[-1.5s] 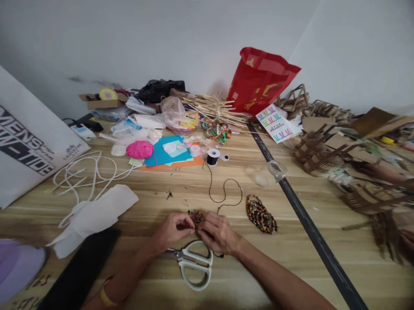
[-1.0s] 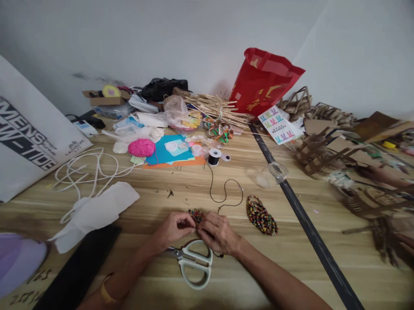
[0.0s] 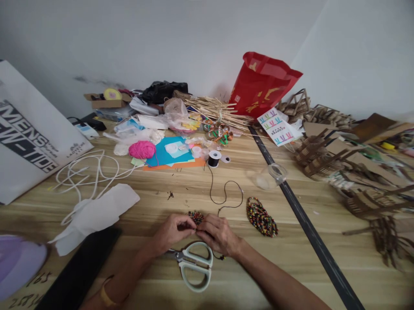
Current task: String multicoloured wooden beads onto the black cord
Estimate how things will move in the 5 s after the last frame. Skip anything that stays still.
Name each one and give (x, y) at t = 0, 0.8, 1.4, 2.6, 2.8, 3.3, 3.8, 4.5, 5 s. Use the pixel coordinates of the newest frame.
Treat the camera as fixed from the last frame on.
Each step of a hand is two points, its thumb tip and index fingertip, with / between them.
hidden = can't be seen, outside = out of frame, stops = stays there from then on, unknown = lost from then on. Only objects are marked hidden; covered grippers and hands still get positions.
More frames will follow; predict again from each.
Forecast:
right hand: (198, 234)/(197, 233) (197, 235)/(198, 233) (208, 236)/(209, 237) (201, 233)/(201, 232) (201, 237)/(201, 236) (202, 243)/(206, 234) (202, 241)/(208, 229) (201, 232)/(201, 231) (200, 231)/(201, 231)

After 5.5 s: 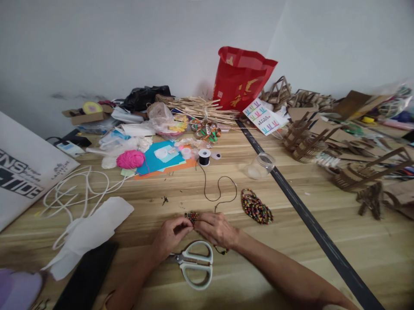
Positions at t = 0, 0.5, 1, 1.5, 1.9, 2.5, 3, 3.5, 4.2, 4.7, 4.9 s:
left hand: (190, 227)/(191, 231) (180, 219)/(181, 221) (180, 222)/(182, 224) (179, 222)/(181, 223) (178, 219)/(182, 221) (179, 218)/(182, 221) (178, 219)/(183, 220) (178, 219)/(181, 220) (184, 225)/(185, 224) (186, 229)/(188, 227) (188, 231)/(189, 229)
right hand: (197, 229)/(196, 229) (201, 219)/(199, 219) (202, 217)/(200, 219) (202, 218)/(197, 218) (201, 218)/(197, 219) (201, 214)/(199, 218) (201, 214)/(200, 218) (203, 213)/(203, 217) (202, 214)/(202, 218) (200, 224)/(198, 226) (198, 229)/(196, 230)

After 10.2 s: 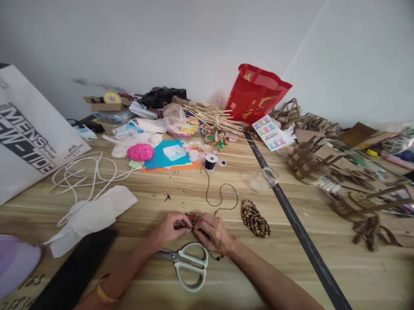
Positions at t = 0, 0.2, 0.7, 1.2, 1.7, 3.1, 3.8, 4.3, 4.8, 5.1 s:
black cord with threaded beads: (217, 257) (217, 258) (217, 258) (217, 258) (217, 258) (217, 259) (217, 258) (217, 258) (217, 259) (216, 245)
right hand: (196, 231)/(195, 232) (196, 231)/(195, 232) (197, 231)/(196, 233) (197, 231)/(196, 233) (196, 231)/(195, 233) (201, 242)/(206, 244) (195, 235)/(195, 235) (196, 234)/(194, 233) (196, 233)/(195, 234) (208, 221)/(209, 222)

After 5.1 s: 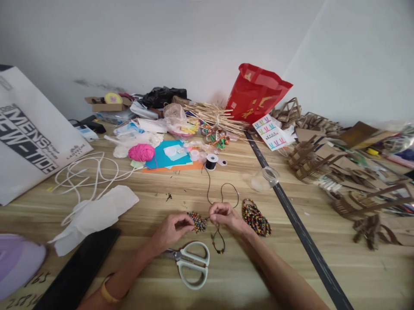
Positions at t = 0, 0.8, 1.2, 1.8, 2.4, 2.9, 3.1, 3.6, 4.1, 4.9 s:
left hand: (193, 227)/(193, 228) (184, 215)/(184, 218) (192, 232)/(190, 234) (192, 226)/(190, 231) (187, 218)/(184, 222) (182, 216)/(183, 220) stops
right hand: (210, 220)/(211, 221) (205, 222)/(207, 221) (207, 231)/(209, 231) (198, 227)/(201, 228) (199, 224)/(201, 225) (200, 222)/(203, 223) stops

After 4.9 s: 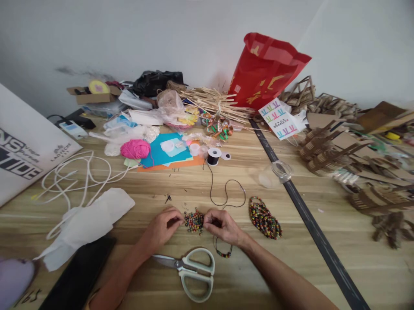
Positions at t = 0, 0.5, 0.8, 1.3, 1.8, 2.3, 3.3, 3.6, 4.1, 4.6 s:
black cord with threaded beads: (223, 250) (223, 252) (223, 253) (223, 253) (223, 253) (223, 254) (220, 258) hidden hidden hidden
left hand: (181, 220)/(183, 224) (181, 222)/(183, 227) (181, 222)/(185, 227) (185, 227)/(189, 231) (186, 226)/(190, 228) (187, 225)/(190, 228) (194, 234)/(194, 234) stops
right hand: (202, 226)/(207, 228) (201, 226)/(206, 227) (205, 224)/(208, 225) (204, 226)/(208, 226) (203, 226)/(208, 226) (203, 227)/(206, 228) (202, 237)/(202, 239) stops

